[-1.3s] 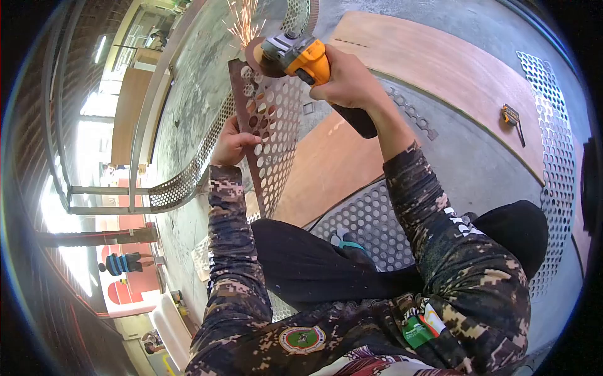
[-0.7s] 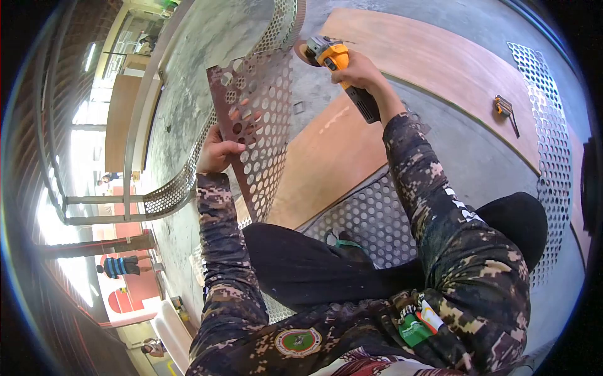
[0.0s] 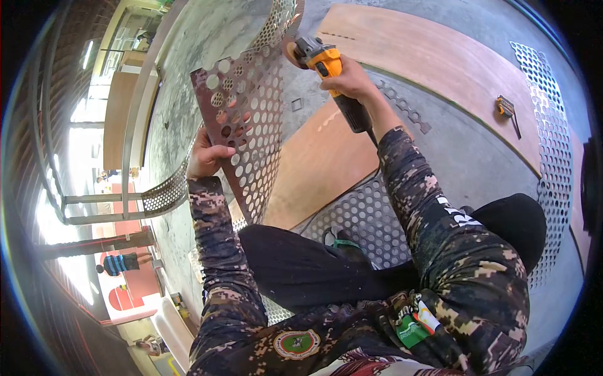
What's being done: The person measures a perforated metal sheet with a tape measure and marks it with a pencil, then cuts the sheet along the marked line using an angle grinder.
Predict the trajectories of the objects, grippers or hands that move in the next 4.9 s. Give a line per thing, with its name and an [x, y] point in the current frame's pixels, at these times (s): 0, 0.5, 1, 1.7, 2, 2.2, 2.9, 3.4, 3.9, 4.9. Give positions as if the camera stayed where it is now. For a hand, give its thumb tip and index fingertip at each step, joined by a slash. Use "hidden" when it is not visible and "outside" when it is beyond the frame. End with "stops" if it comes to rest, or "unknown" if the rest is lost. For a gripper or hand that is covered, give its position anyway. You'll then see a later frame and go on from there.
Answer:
orange and black angle grinder: [329, 69] [342, 48] [338, 57] [292, 74] [314, 69] [326, 71] [381, 77] [450, 79] [447, 71] [400, 89]
long perforated metal sheet: [251, 132] [255, 129] [256, 128] [261, 133] [257, 127] [255, 130] [298, 127] [312, 135] [283, 179] [265, 186]
left hand: [231, 151]/[234, 105] [237, 153]/[241, 104] [236, 147]/[240, 102] [244, 139]/[251, 102] [240, 146]/[245, 104] [237, 152]/[243, 104] [291, 122]/[296, 92] [332, 109]/[332, 93] [366, 117]/[345, 95] [382, 157]/[375, 159]
right hand: [323, 84]/[327, 66] [338, 64]/[333, 45] [334, 74]/[335, 51] [292, 95]/[296, 58] [311, 89]/[316, 60] [319, 86]/[322, 61] [371, 73]/[373, 69] [457, 65]/[445, 63] [453, 62]/[439, 48] [402, 74]/[397, 78]

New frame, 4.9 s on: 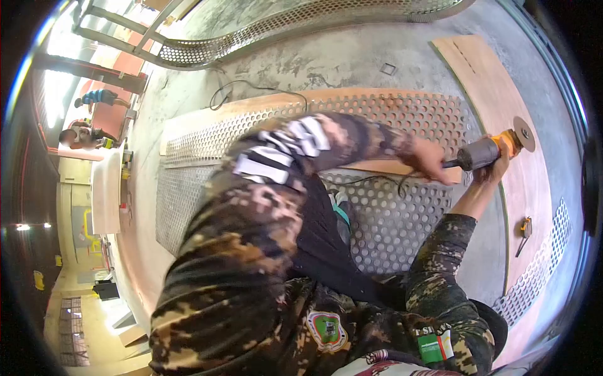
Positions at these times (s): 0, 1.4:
orange and black angle grinder: [497, 148] [562, 91]
left hand: [450, 180]/[438, 174] [161, 171]/[183, 187]
right hand: [502, 139]/[494, 136] [553, 97]/[535, 98]

